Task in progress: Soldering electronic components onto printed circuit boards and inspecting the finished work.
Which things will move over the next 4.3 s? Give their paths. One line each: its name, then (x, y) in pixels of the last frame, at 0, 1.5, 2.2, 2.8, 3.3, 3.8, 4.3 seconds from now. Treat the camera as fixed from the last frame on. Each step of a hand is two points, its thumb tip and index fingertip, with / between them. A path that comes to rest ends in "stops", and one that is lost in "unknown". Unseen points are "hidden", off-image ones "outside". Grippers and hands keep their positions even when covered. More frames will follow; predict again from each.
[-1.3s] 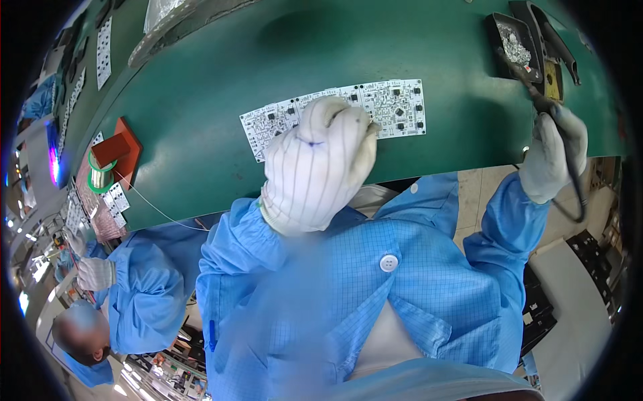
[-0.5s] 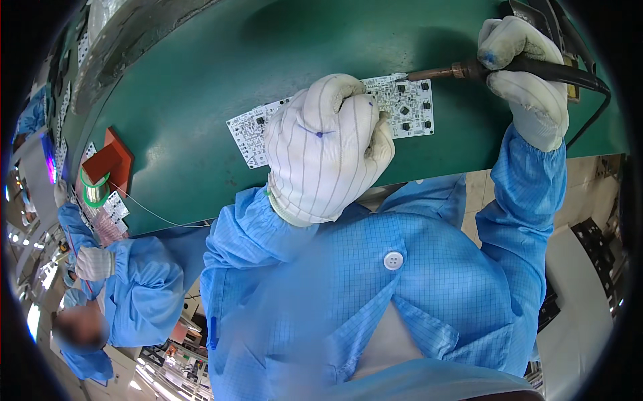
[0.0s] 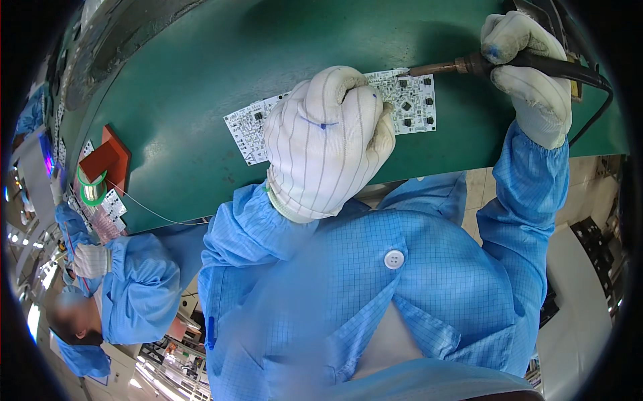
soldering iron with black handle: (487, 63) (478, 45) (479, 34) (418, 18) (491, 58) (406, 63) (376, 32)
circuit board panel, white with yellow reverse: (330, 110) (323, 110) (314, 110) (312, 100) (289, 103) (264, 89) (222, 70)
thin solder wire: (169, 221) (176, 234) (163, 234) (149, 230) (139, 237) (124, 236) (108, 232)
left hand: (362, 111)/(368, 101) (314, 168)/(307, 161) (250, 159)/(244, 156) (245, 150)/(237, 146) (225, 145)/(215, 144) (195, 129)/(187, 132) (163, 125)/(145, 132)
right hand: (503, 80)/(482, 61) (559, 86)/(555, 53) (503, 43)/(489, 17) (444, 23)/outside (482, 73)/(501, 65) (381, 58)/(391, 38) (347, 39)/(366, 10)

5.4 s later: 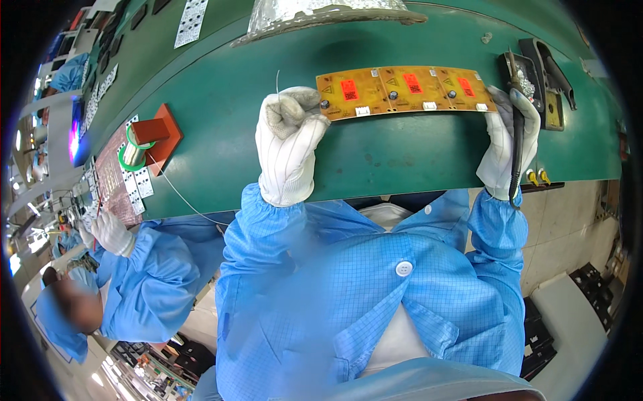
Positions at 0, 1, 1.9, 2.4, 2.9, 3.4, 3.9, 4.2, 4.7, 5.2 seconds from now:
soldering iron with black handle: (517, 108) (548, 129) (466, 176) (465, 175) (464, 173) (462, 172) (529, 160) (539, 155) stops
circuit board panel, white with yellow reverse: (407, 89) (455, 104) (380, 148) (378, 139) (377, 138) (375, 137) (433, 149) (449, 147) stops
thin solder wire: (199, 213) (233, 234) (218, 237) (209, 226) (207, 226) (206, 225) (229, 248) stops
left hand: (319, 120)/(295, 112) (356, 107)/(335, 92) (269, 88)/(269, 88) (263, 88)/(270, 79) (256, 87)/(273, 83) (252, 88)/(270, 84) (332, 140)/(314, 123) (358, 153)/(339, 138) (360, 153)/(342, 139) (360, 144)/(345, 132)
right hand: (495, 111)/(513, 94) (528, 141)/(550, 118) (429, 201)/(459, 189) (431, 199)/(459, 187) (428, 197)/(459, 186) (427, 196)/(457, 186) (507, 173)/(531, 162) (519, 165)/(539, 156) (520, 166)/(543, 158) (519, 167)/(543, 160)

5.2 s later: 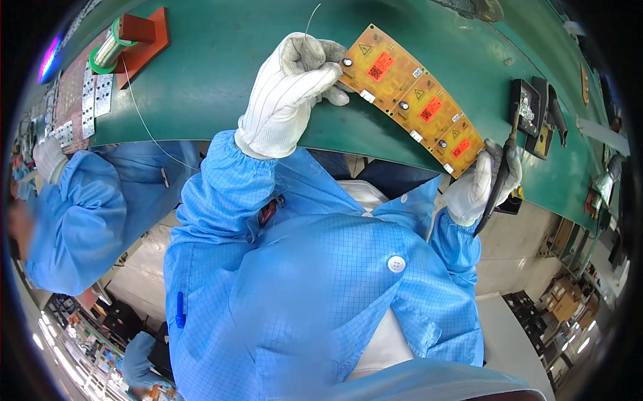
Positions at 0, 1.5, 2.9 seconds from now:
circuit board panel, white with yellow reverse: (422, 102) (433, 118) (187, 39)
thin solder wire: (161, 148) (186, 140) hidden
left hand: (333, 70)/(321, 60) (345, 73)/(332, 61) (129, 69)/(115, 71)
right hand: (486, 155)/(512, 153) (495, 166)/(516, 154) (510, 148)/(520, 139)

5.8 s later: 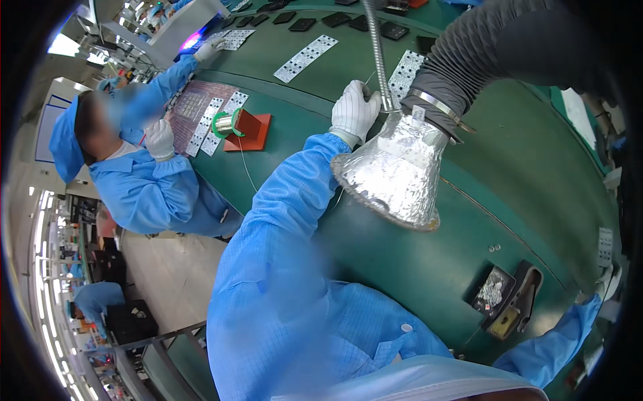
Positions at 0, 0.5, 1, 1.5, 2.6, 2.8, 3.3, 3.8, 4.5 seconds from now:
soldering iron with black handle: hidden (530, 352) (403, 341) (440, 360) (429, 303) (442, 298) (435, 323) (394, 329) (418, 343)
circuit board panel, white with yellow reverse: (605, 248) (486, 302) (348, 213) (347, 227) (352, 245) (355, 245) (364, 257) (364, 255) (372, 264)
thin solder wire: (251, 180) (247, 180) (208, 207) (216, 216) (247, 208) (252, 209) (255, 223) (258, 224) (264, 235)
left hand: (378, 96)/(363, 92) (352, 118)/(343, 114) (312, 210)/(307, 192) (315, 234)/(320, 223) (361, 259)/(361, 251) (366, 261)/(368, 254) (355, 285)/(358, 277) (384, 283)/(387, 279) (381, 294)/(387, 289)
right hand: (614, 269)/(618, 267) (522, 347)/(529, 340) (394, 330)/(409, 322) (425, 364)/(445, 360) (431, 314)/(441, 309) (441, 306)/(450, 301) (433, 331)/(443, 328) (389, 334)/(396, 335) (407, 345)/(416, 347)

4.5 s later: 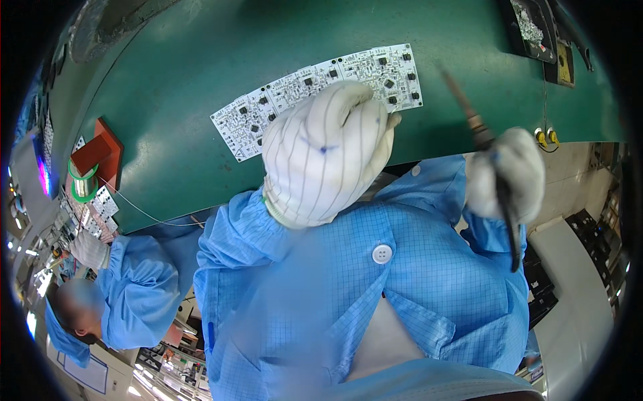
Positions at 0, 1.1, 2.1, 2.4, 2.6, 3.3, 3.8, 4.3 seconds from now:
soldering iron with black handle: (483, 140) (498, 83) (493, 78) (493, 77) (497, 79) (506, 83) (492, 112) (388, 177)
circuit board panel, white with yellow reverse: (315, 94) (303, 100) (292, 103) (289, 105) (325, 92) (369, 85) stops
thin solder wire: (161, 222) (155, 232) (155, 239) (153, 242) (154, 237) (156, 240) stops
left hand: (372, 118)/(371, 103) (302, 158)/(298, 154) (266, 151)/(260, 149) (245, 149)/(238, 144) (274, 143)/(268, 138) (283, 156)/(275, 151) (286, 152)/(278, 150) (298, 154)/(289, 152)
right hand: (471, 153)/(487, 148) (504, 96)/(512, 88) (502, 93)/(510, 83) (500, 92)/(509, 82) (503, 94)/(512, 84) (510, 97)/(521, 89) (486, 122)/(504, 111) (390, 190)/(387, 186)

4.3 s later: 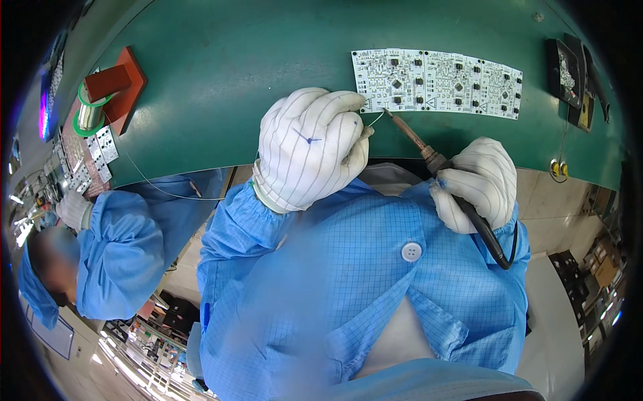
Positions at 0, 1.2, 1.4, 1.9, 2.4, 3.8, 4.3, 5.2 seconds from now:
soldering iron with black handle: (442, 168) (546, 102) (561, 114) (556, 107) (558, 108) (568, 116) (569, 118) (566, 111)
circuit board panel, white with yellow reverse: (446, 82) (452, 87) (460, 71) (453, 61) (456, 60) (461, 52) (467, 56) (457, 55)
thin solder wire: (169, 194) (166, 207) (155, 211) (156, 207) (157, 205) (150, 207) (154, 212) (148, 205)
left hand: (353, 129)/(350, 122) (356, 95)/(332, 84) (334, 62)/(311, 67) (325, 57)/(293, 63) (319, 60)/(285, 67) (333, 78)/(294, 63) (324, 66)/(304, 53) (310, 69)/(291, 42)
right hand: (438, 182)/(444, 175) (534, 103)/(541, 92) (545, 106)/(552, 93) (541, 101)/(551, 88) (542, 101)/(552, 87) (542, 110)/(568, 100) stops

